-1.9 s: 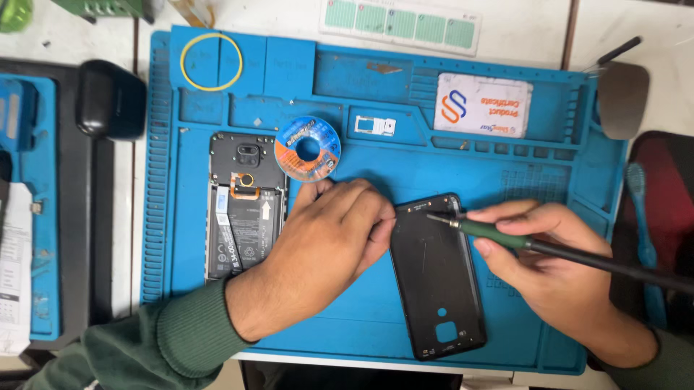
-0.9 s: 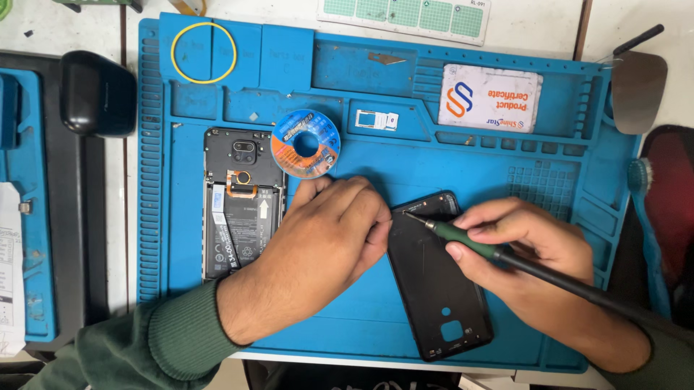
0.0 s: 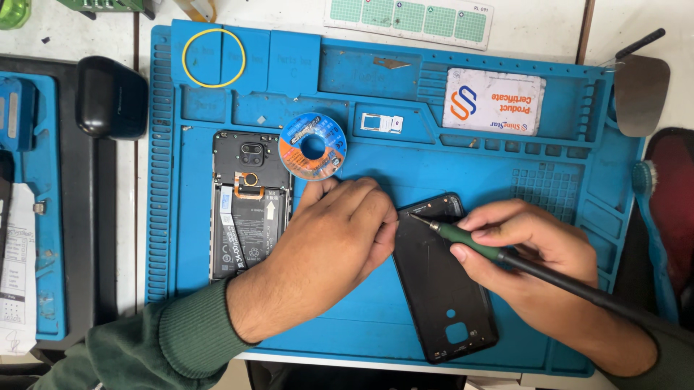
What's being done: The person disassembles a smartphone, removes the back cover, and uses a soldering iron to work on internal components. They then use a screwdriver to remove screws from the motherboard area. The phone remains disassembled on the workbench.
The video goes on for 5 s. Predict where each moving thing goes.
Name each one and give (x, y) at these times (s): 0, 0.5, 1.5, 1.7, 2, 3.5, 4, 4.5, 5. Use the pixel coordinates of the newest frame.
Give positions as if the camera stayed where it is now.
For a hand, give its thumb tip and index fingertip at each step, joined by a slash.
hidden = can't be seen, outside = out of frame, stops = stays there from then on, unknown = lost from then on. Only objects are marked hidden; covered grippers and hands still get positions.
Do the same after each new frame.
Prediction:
green-handled soldering iron: (492, 253) (492, 254) (489, 246) (490, 250) (486, 248) (510, 241) stops
blue and orange solder wire spool: (312, 146) (312, 146) (312, 146) (312, 146) (312, 146) (306, 132) stops
left hand: (389, 234)/(382, 224) (390, 231)/(381, 223) (388, 226)/(380, 219) (388, 226)/(380, 219) (387, 228)/(380, 218) (380, 219)/(384, 178) (399, 221)/(406, 193) (405, 218)/(412, 192) (406, 219)/(415, 194)
right hand: (459, 252)/(481, 239) (459, 252)/(480, 239) (461, 250)/(481, 234) (461, 250)/(480, 235) (459, 250)/(479, 235) (478, 243)/(498, 228) stops

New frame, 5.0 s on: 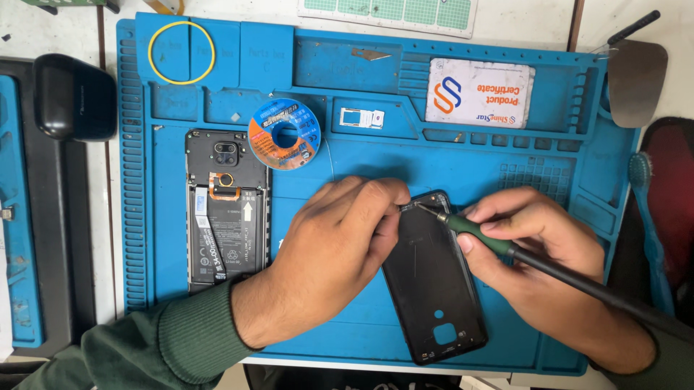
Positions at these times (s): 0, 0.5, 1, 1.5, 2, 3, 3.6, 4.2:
green-handled soldering iron: (499, 245) (499, 243) (504, 243) (500, 242) (502, 240) (502, 241) (515, 240) (500, 234)
left hand: (393, 222)/(399, 196) (393, 225)/(406, 198) (391, 210)/(387, 185) (377, 204)/(384, 180) (388, 228)/(387, 202) (391, 221)/(387, 201) (386, 223)/(384, 204) (383, 226)/(380, 204)
right hand: (464, 244)/(489, 231) (462, 244)/(487, 230) (466, 243)/(488, 228) (464, 243)/(486, 226) (466, 242)/(486, 224) (463, 242)/(485, 225) (479, 242)/(512, 220) (473, 239)/(509, 218)

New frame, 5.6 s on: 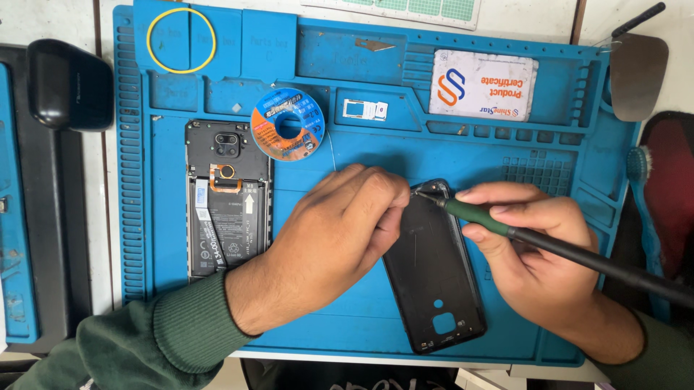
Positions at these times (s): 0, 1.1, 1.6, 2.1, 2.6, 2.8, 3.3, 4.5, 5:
green-handled soldering iron: (499, 225) (500, 224) (543, 234) (498, 239) (517, 273) (502, 277) (490, 248) stops
black phone back cover: (433, 268) (433, 268) (433, 268) (438, 285) stops
left hand: (392, 218)/(397, 199) (392, 217)/(396, 198) (372, 210)/(375, 197) (355, 223)/(359, 212) (368, 274)/(369, 265) (377, 268)/(371, 256) (386, 256)/(383, 245) (388, 254)/(387, 244) (384, 249)/(379, 239)
right hand: (471, 228)/(505, 211) (474, 228)/(508, 211) (494, 238)/(533, 214) (451, 253)/(474, 232) (476, 269)/(486, 246) (459, 274)/(471, 258) (459, 252)/(473, 232) (450, 250)/(463, 232) (453, 251)/(467, 233)

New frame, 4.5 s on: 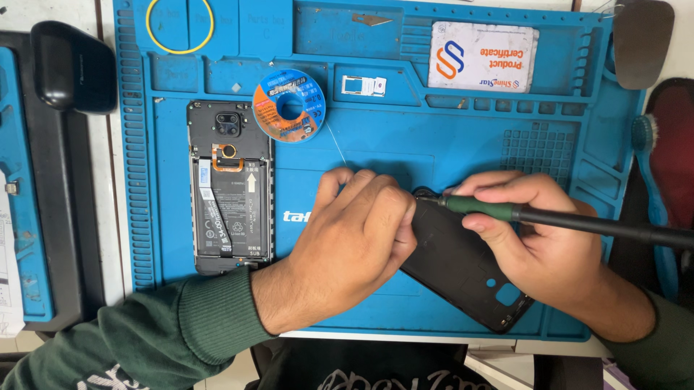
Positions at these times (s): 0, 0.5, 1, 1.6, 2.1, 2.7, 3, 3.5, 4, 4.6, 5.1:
green-handled soldering iron: (504, 212) (505, 214) (504, 217) (504, 216) (503, 215) (502, 214) (504, 214) (505, 213) (620, 182) outside outside
left hand: (405, 223)/(404, 210) (401, 217)/(396, 204) (380, 175)/(373, 163) (376, 206)/(390, 173) (404, 220)/(407, 196) (404, 220)/(408, 198) (402, 220)/(406, 199) (395, 212)/(392, 184) (378, 199)/(377, 177) (382, 196)/(385, 173) (379, 184)/(380, 159)
right hand: (468, 219)/(483, 200) (472, 220)/(487, 200) (467, 225)/(482, 204) (468, 223)/(485, 201) (465, 221)/(483, 200) (465, 221)/(482, 200) (467, 221)/(487, 200) (468, 218)/(486, 199) (629, 215)/(621, 183) outside outside

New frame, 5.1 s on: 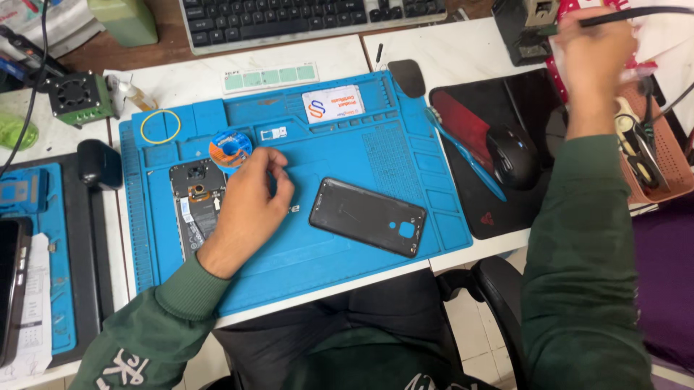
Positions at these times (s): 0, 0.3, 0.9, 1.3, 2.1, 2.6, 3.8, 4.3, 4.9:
green-handled soldering iron: (575, 25) (580, 19) outside outside (590, 21) (590, 21) hidden hidden hidden
blue and orange solder wire spool: (230, 148) (230, 148) (230, 148) (230, 148) (265, 144) (219, 122) (267, 174) (193, 150) (23, 108)
left hand: (286, 177)/(281, 163) (285, 173)/(282, 162) (278, 169)/(276, 157) (311, 200)/(313, 170) (278, 184)/(261, 141) (217, 158)/(191, 110) (290, 211)/(262, 167) (207, 198)/(171, 154) (54, 123)/(4, 102)
right hand: (567, 22)/(568, 15) (567, 23)/(563, 17) outside (473, 101)/(486, 66) (311, 205)/(307, 126) (289, 195)/(278, 205) (283, 181)/(290, 171) (325, 191)/(313, 170) (372, 184)/(360, 135)

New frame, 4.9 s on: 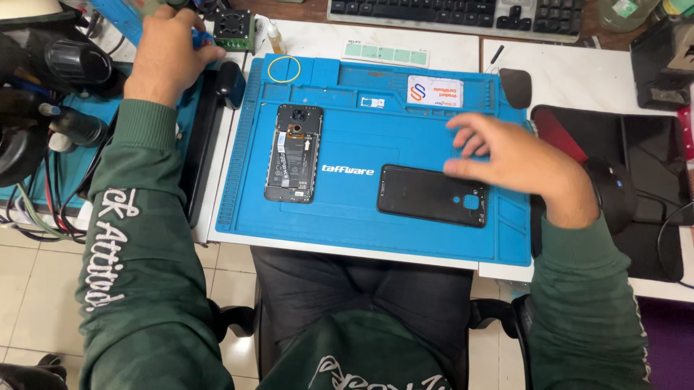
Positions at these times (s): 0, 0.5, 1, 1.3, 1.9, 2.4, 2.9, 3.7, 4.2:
black phone back cover: (432, 195) (426, 179) (343, 70) (353, 68) stops
opened smartphone with exposed battery: (294, 154) (294, 154) (294, 154) (294, 154) (337, 156) (435, 182) (444, 194) stops
left hand: (218, 55)/(196, 29) (220, 52)/(196, 30) (172, 16)/(168, 14) (182, 28)/(178, 25) (353, 184)/(321, 121) (457, 214)/(433, 152) (437, 204)/(421, 162) stops
right hand: (450, 171)/(451, 129) (443, 218)/(434, 149) (365, 100)/(358, 39) (378, 73)/(382, 59) (648, 172)/(655, 157) outside outside outside outside

